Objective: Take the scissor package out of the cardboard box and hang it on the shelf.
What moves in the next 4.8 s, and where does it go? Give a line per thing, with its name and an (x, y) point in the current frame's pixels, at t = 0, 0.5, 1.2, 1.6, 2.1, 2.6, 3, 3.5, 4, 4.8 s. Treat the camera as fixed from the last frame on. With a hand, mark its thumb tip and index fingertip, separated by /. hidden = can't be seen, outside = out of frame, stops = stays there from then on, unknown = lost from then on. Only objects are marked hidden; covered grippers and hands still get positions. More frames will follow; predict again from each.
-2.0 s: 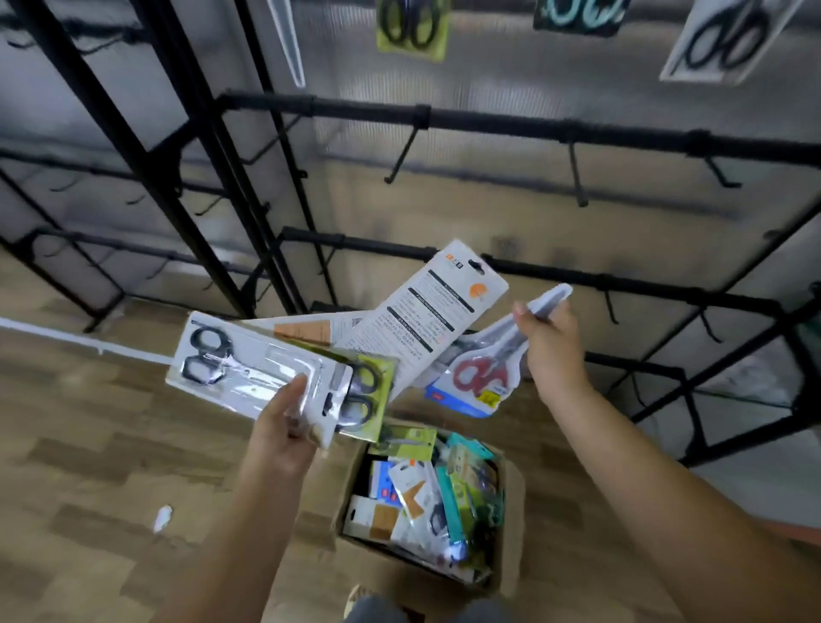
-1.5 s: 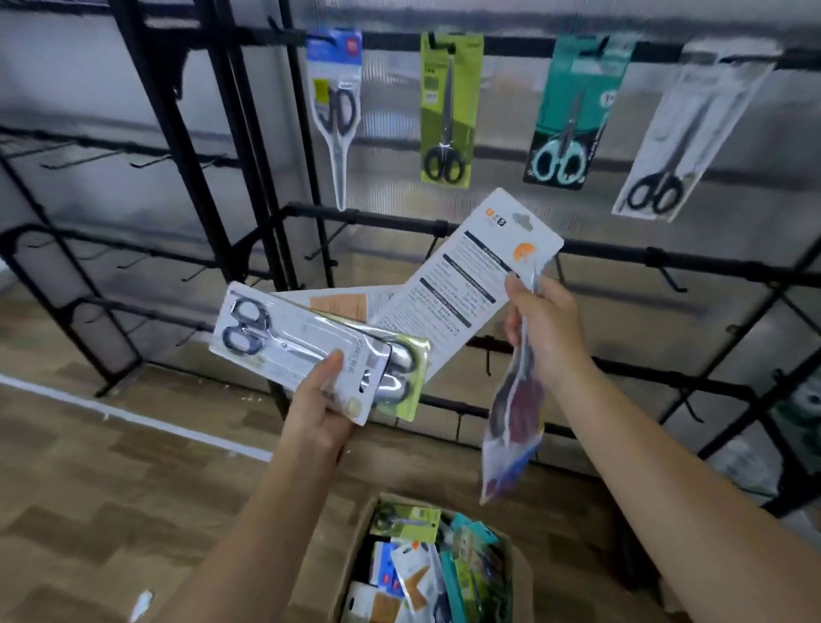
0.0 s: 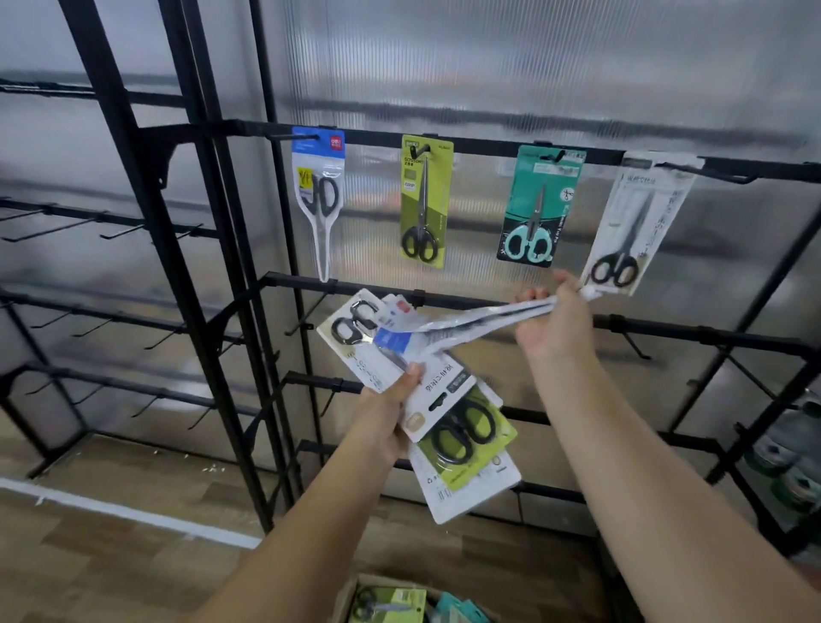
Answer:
red-handled scissors in blue-topped pouch: (455, 326) hidden hidden (370, 354) (377, 348) (395, 356) (277, 295) (98, 195) (167, 170) outside
black scissors in blue-and-white pouch: (452, 338) (390, 334) (374, 300) (354, 350) (347, 353) (331, 345) (278, 320) (200, 280) (220, 277) (299, 238)
black scissors on white card: (395, 365) (371, 381) (349, 364) (346, 368) (355, 380) (357, 386) (247, 300) (131, 225) (151, 202) (180, 262)
black scissors on lime-green card: (459, 428) (430, 423) (413, 423) (410, 427) (406, 427) (403, 437) (316, 410) (183, 373) (181, 364) (205, 368)
scissors on white-and-orange card: (472, 486) (437, 475) (427, 481) (428, 489) (437, 485) (434, 480) (296, 303) (187, 238) (211, 251) hidden
left hand: (424, 370)/(419, 365) (387, 360)/(382, 358) (367, 353)/(377, 367) (342, 346)/(375, 370) (330, 338)/(377, 337) (365, 363)/(355, 352) (285, 331)/(275, 322) (174, 290)/(181, 281) (178, 286)/(200, 272) (199, 293)/(215, 272)
right hand: (555, 279)/(550, 274) (476, 355)/(469, 346) (481, 354)/(462, 325) (454, 407)/(436, 376) (464, 423)/(432, 377) (398, 392)/(393, 384) (379, 367)/(372, 317) (286, 296)/(292, 238) (295, 242)/(301, 211) (261, 315)/(248, 311)

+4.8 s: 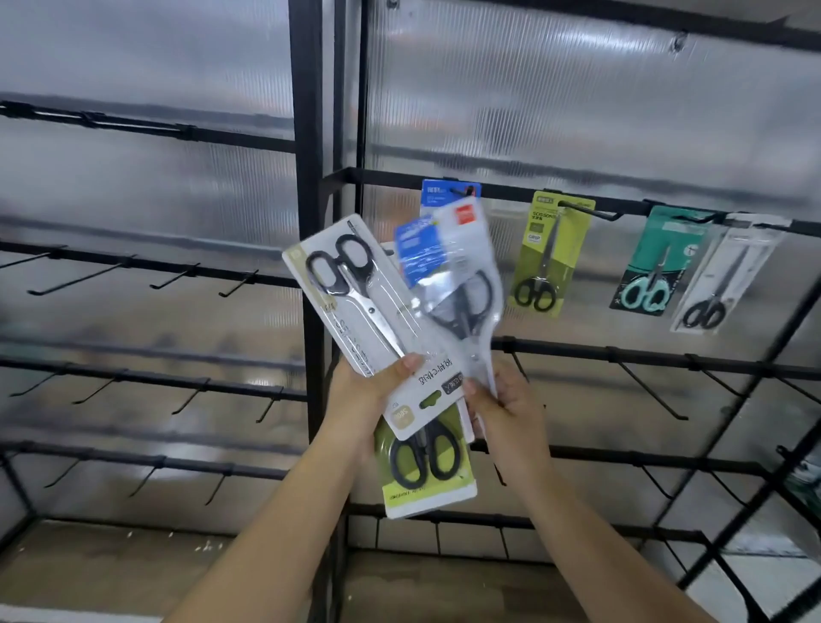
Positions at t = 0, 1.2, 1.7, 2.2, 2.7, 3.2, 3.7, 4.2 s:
black scissors in blue-and-white pouch: (459, 293) (461, 244) (443, 243) stops
black scissors on white card: (375, 326) (356, 318) (347, 308) (390, 327) (469, 350) (562, 328) (754, 343) outside
black scissors on lime-green card: (423, 450) (402, 439) (410, 432) (436, 435) (395, 427) (506, 435) (609, 412) (697, 405)
scissors on white-and-orange card: hidden (397, 279) (389, 263) (397, 264) (353, 295) (486, 295) (596, 299) (670, 302)
left hand: (418, 363)/(401, 335) (401, 354)/(389, 328) (398, 341)/(383, 318) (439, 373)/(423, 339) (385, 368)/(377, 359) (509, 389)/(493, 369) (609, 376)/(595, 361) (697, 367)/(668, 357)
right hand: (463, 382)/(457, 379) (469, 293)/(479, 249) (416, 344)/(425, 354) (501, 351)/(497, 355) (573, 338)/(564, 335) (561, 352)/(589, 340) (792, 364)/outside outside

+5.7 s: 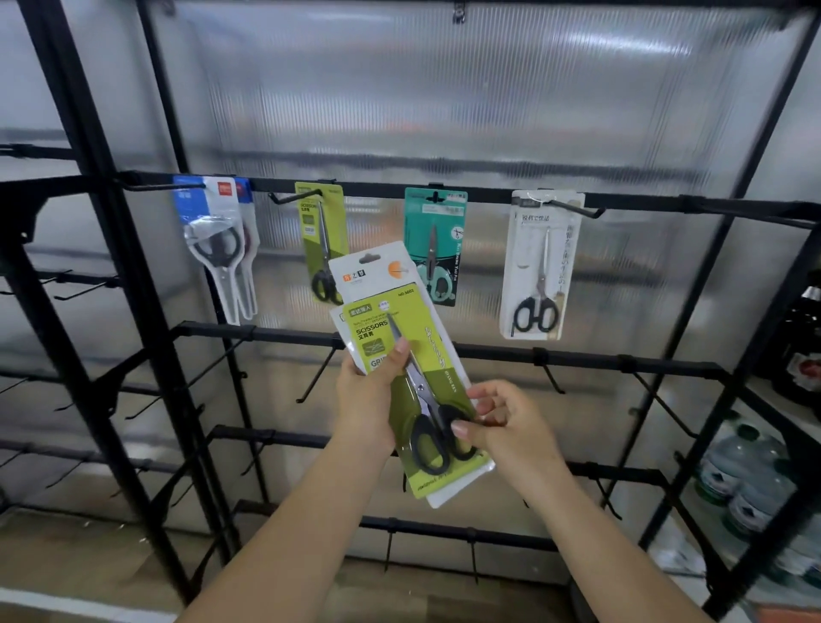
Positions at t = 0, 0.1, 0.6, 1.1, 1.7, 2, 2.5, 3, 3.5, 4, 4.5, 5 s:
black scissors on lime-green card: (413, 388) (409, 389) (367, 414) (315, 413) (292, 407) (289, 400) (315, 364) (321, 272) (327, 276) (318, 248) stops
black scissors on white card: hidden hidden hidden hidden hidden hidden (286, 478) (264, 439) (249, 451) (263, 448) (204, 364) (255, 344)
scissors on white-and-orange card: (376, 275) (367, 277) (315, 300) (245, 299) (202, 297) (189, 294) (203, 341) (190, 343) (172, 354) (198, 348) (187, 377) (212, 384)
left hand: (409, 343)/(397, 339) (404, 347)/(395, 345) (330, 359)/(345, 366) (207, 355)/(274, 343) (183, 355)/(239, 341) (192, 350)/(248, 340) (227, 345)/(259, 338) (190, 344)/(225, 337) (169, 355)/(206, 347) (199, 354)/(206, 328) (181, 333)/(221, 325) (204, 332)/(251, 319)
right hand: (448, 426)/(461, 398) (442, 423)/(457, 398) (369, 451)/(411, 428) (314, 434)/(344, 430) (286, 426)/(280, 407) (274, 418)/(270, 389) (301, 391)/(296, 379) (288, 307)/(299, 242) (297, 294)/(313, 257) (194, 385)/(222, 368) (208, 423)/(214, 373) (257, 421)/(310, 326)

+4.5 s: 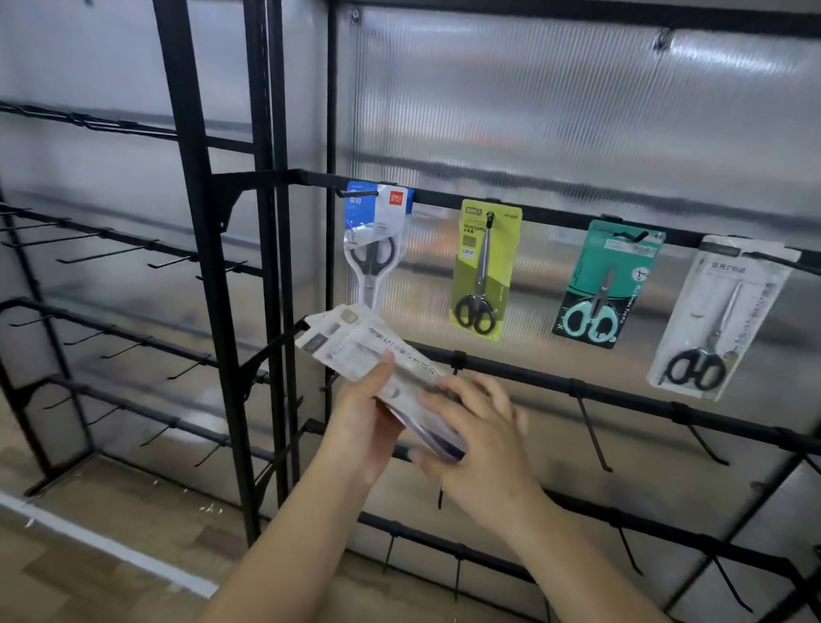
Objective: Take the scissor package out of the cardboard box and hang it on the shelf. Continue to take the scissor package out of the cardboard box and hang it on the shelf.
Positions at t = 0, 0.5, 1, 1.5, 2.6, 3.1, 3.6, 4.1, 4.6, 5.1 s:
black scissors on white card: (387, 379) (444, 368) (700, 398) outside (742, 317) stops
scissors on white-and-orange card: (378, 392) (419, 409) (543, 394) (649, 421) outside outside outside outside hidden hidden
left hand: (392, 350)/(408, 341) (450, 362)/(441, 341) (545, 405)/(552, 366) (652, 435)/(653, 391) outside outside outside (602, 539)/(594, 529) outside outside
right hand: (404, 447)/(406, 393) (450, 453)/(506, 359) (657, 463)/(771, 422) (797, 457)/outside outside outside outside (652, 562)/(640, 536) outside outside

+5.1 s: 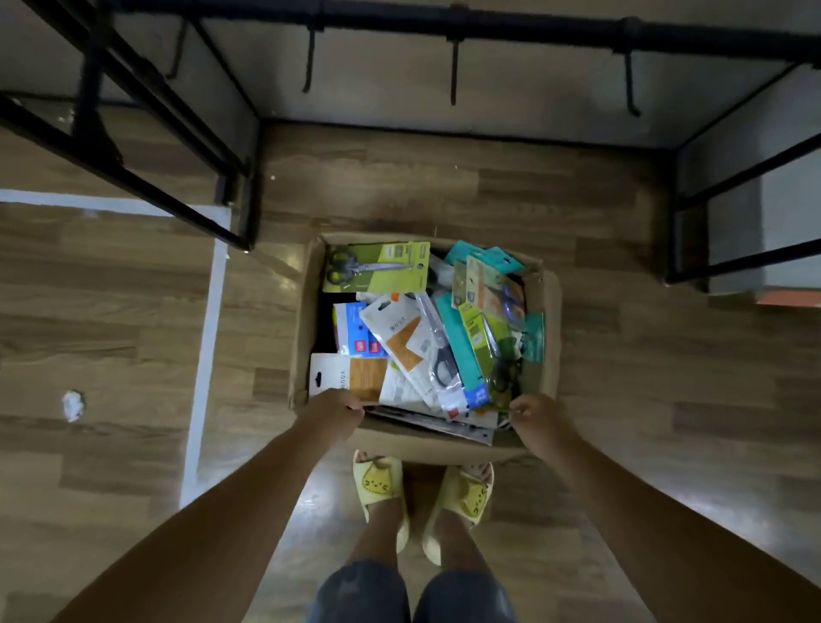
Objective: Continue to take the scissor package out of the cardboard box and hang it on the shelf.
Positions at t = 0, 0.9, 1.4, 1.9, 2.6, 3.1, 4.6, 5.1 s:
purple scissors on beige card: (490, 293) (482, 331) (489, 331) (487, 354) (443, 293) hidden hidden hidden
black scissors on lime-green card: (491, 353) (491, 353) (491, 353) (494, 384) hidden hidden hidden hidden
bunch of teal and blue-white scissor packs: (455, 353) (455, 353) (455, 353) (484, 390) (584, 503) hidden hidden hidden
left hand: (356, 410)/(359, 412) (471, 341)/(450, 341) (478, 352)/(466, 345) (487, 347)/(470, 344) (405, 285)/(407, 278) unknown
right hand: (512, 412)/(506, 417) (470, 344)/(487, 299) (481, 342)/(485, 291) (497, 348)/(484, 342) (535, 281)/(510, 301) unknown

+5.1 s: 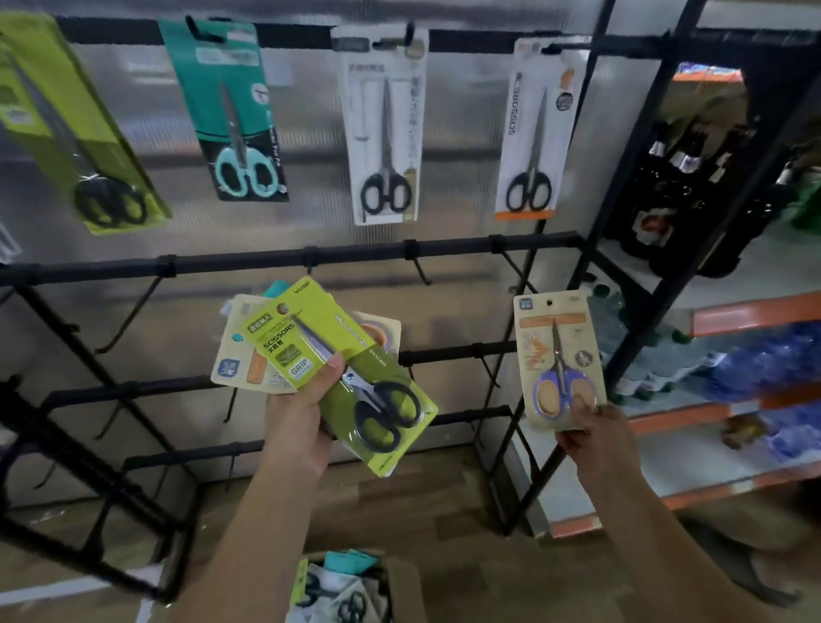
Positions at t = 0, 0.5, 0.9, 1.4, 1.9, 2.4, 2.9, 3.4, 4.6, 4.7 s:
purple scissors on beige card: (559, 358) (551, 353) (552, 361) (512, 304) (499, 287) stops
black scissors on lime-green card: (341, 375) (410, 356) (403, 352) (420, 349) (419, 365) (416, 318) (109, 161) outside outside outside
purple scissors on beige card: (257, 349) (303, 344) (294, 341) (313, 334) (311, 350) (284, 355) outside outside (3, 364) (97, 343)
bunch of teal and blue-white scissor packs: (275, 293) (358, 282) (353, 278) (369, 272) (361, 288) (385, 401) (85, 461) outside outside outside
left hand: (342, 362)/(324, 339) (401, 346)/(377, 328) (397, 340)/(370, 325) (413, 338)/(386, 321) (412, 354)/(379, 338) (311, 349)/(302, 334) outside outside outside outside
right hand: (565, 403)/(569, 393) (567, 392)/(572, 377) (569, 390)/(564, 384) (523, 321)/(517, 323) (452, 397)/(455, 385) (434, 379)/(436, 365) (191, 256)/(209, 240) outside/(9, 152) outside (30, 401)/(48, 389)

